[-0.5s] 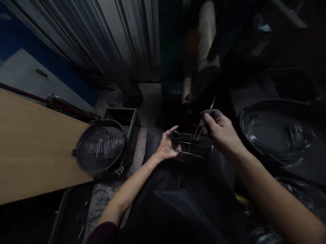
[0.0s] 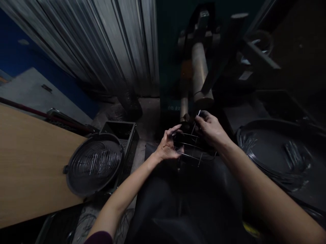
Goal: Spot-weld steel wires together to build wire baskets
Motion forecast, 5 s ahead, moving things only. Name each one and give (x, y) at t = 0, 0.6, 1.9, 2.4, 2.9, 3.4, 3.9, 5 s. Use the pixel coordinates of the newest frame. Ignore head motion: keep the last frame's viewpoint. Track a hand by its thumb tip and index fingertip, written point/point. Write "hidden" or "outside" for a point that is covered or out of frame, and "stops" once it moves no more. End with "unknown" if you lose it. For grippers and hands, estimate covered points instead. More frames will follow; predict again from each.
steel wire basket: (195, 149) (192, 136) (185, 137) (185, 137) (185, 137) (191, 137) (189, 137) (185, 137)
curved steel handle wire: (197, 119) (193, 116) (215, 113) (215, 113) (215, 113) (197, 121) (196, 122) (188, 121)
curved steel handle wire: hidden hidden hidden outside (248, 118) (210, 114) (210, 112) hidden
left hand: (183, 148)/(178, 126) (183, 137)/(178, 114) (159, 145)/(145, 127) (228, 173)/(235, 165) (229, 154)/(230, 162) (179, 133)/(174, 109) (179, 131)/(171, 109) (172, 128)/(161, 109)
right hand: (191, 114)/(194, 114) (189, 106)/(196, 110) (273, 170)/(278, 168) (321, 144)/(325, 148) (243, 133)/(242, 138) (207, 109)/(207, 108) (206, 109)/(206, 108) unknown

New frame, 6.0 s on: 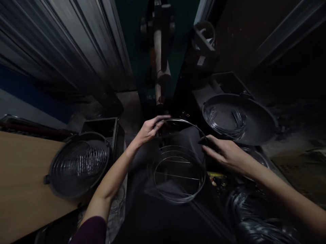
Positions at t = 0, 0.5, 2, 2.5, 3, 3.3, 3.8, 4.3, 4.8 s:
steel wire basket: (178, 174) (169, 160) (166, 158) (167, 159) (169, 155) (166, 140) (165, 120) (165, 113) (165, 116)
curved steel handle wire: (182, 121) (157, 124) (166, 128) (163, 129) (158, 124) (155, 114) (162, 98) (160, 97) (158, 97)
curved steel handle wire: (184, 122) (158, 124) (173, 128) (168, 129) (168, 123) (168, 108) (170, 96) (169, 97) (167, 97)
left hand: (163, 126)/(165, 114) (163, 127)/(164, 123) (164, 121)/(165, 117) (162, 123)/(162, 119) (163, 161)/(162, 144) (162, 143)/(155, 127) (161, 124)/(154, 112) (159, 117)/(152, 103) (159, 115)/(153, 100)
right hand: (202, 146)/(200, 144) (155, 121)/(153, 122) (170, 154)/(172, 161) (162, 153)/(164, 156) (162, 141)/(167, 139) (162, 117)/(168, 118) (160, 97)/(167, 100) (157, 94)/(164, 94) (161, 92)/(166, 94)

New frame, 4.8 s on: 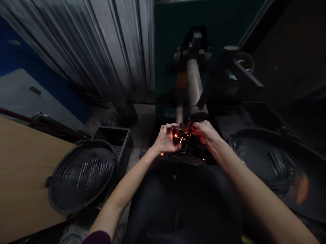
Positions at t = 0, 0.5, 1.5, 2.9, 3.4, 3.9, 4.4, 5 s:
steel wire basket: (187, 146) (185, 145) (188, 155) outside outside outside outside (193, 232)
curved steel handle wire: (187, 128) (184, 126) (193, 130) (198, 171) (196, 168) (189, 161) (185, 150) (187, 135)
curved steel handle wire: (197, 128) (194, 127) (202, 133) (200, 172) (198, 169) (191, 162) (187, 151) (189, 135)
left hand: (180, 145)/(178, 127) (176, 144)/(169, 127) (174, 164)/(177, 139) (177, 170)/(178, 163) (178, 167)/(179, 162) (175, 162)/(177, 159) (179, 153)/(180, 151) (177, 138)/(179, 134)
right hand: (188, 119)/(193, 122) (187, 119)/(195, 121) (203, 111)/(209, 117) (220, 196)/(212, 187) (216, 191)/(211, 191) (201, 169)/(197, 168) (204, 161)/(190, 149) (203, 143)/(194, 133)

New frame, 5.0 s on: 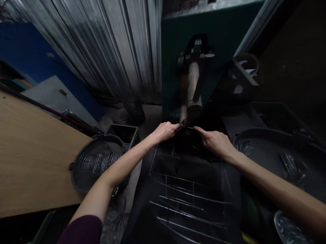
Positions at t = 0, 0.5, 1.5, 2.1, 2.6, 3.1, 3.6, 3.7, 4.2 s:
steel wire basket: (188, 207) (188, 204) (188, 200) (184, 185) (173, 166) (177, 153) (167, 145) (167, 145) (166, 140)
curved steel handle wire: (187, 128) (187, 126) (191, 126) (197, 124) (203, 137) (201, 136) (189, 132) (188, 131) (188, 127)
curved steel handle wire: (189, 128) (189, 126) (193, 127) (200, 126) (203, 141) (202, 140) (190, 137) (189, 137) (188, 133)
small steel wire piece: hidden hidden hidden hidden hidden hidden (197, 142) (192, 139) (188, 131)
left hand: (179, 130)/(181, 128) (179, 128)/(180, 126) (179, 127)/(178, 129) (149, 158)/(150, 165) (152, 152)/(154, 159) (162, 141)/(164, 141) (155, 138)/(158, 138) (154, 138)/(157, 137) (154, 133)/(158, 133)
right hand: (202, 135)/(194, 127) (200, 133)/(194, 127) (199, 130)/(202, 134) (227, 147)/(222, 148) (293, 218)/(290, 213) (311, 237)/(310, 234) (197, 141)/(198, 143) (192, 137)/(193, 139) (190, 133)/(192, 134)

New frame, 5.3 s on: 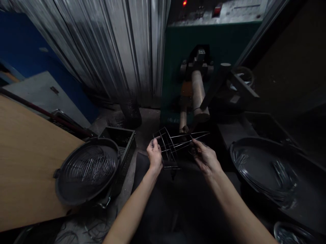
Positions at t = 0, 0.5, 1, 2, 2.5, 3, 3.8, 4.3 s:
steel wire basket: (167, 148) (168, 148) (168, 145) (174, 173) (171, 174) (166, 153) (164, 144) (164, 144)
curved steel handle wire: (188, 134) (190, 133) (189, 130) (194, 146) (192, 155) (192, 144) (187, 137) (186, 135)
curved steel handle wire: (190, 141) (191, 139) (190, 135) (195, 150) (192, 161) (193, 151) (188, 143) (187, 141)
small steel wire piece: hidden hidden hidden hidden hidden (247, 188) (191, 140) (191, 137)
left hand: (156, 137)/(159, 137) (156, 135)/(159, 136) (155, 132)/(158, 133) (161, 153)/(162, 155) (159, 157)/(158, 165) (155, 144)/(156, 144) (152, 137)/(154, 137) (153, 133)/(155, 135)
right hand: (190, 138)/(196, 140) (194, 138)/(197, 140) (199, 146)/(201, 149) (224, 208)/(221, 202) (289, 236)/outside (253, 189)/(250, 190) (193, 142)/(194, 143) (190, 139)/(194, 140)

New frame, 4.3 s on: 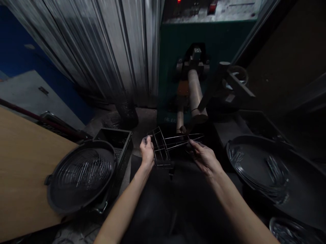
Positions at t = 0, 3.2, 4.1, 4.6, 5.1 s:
steel wire basket: (161, 146) (149, 167) hidden hidden hidden
left hand: (150, 135)/(152, 137) (109, 157)/(113, 172) (174, 184)/(176, 160) (257, 205)/(253, 185) (206, 185)/(209, 192)
right hand: (187, 140)/(191, 141) (180, 193)/(194, 159) unknown

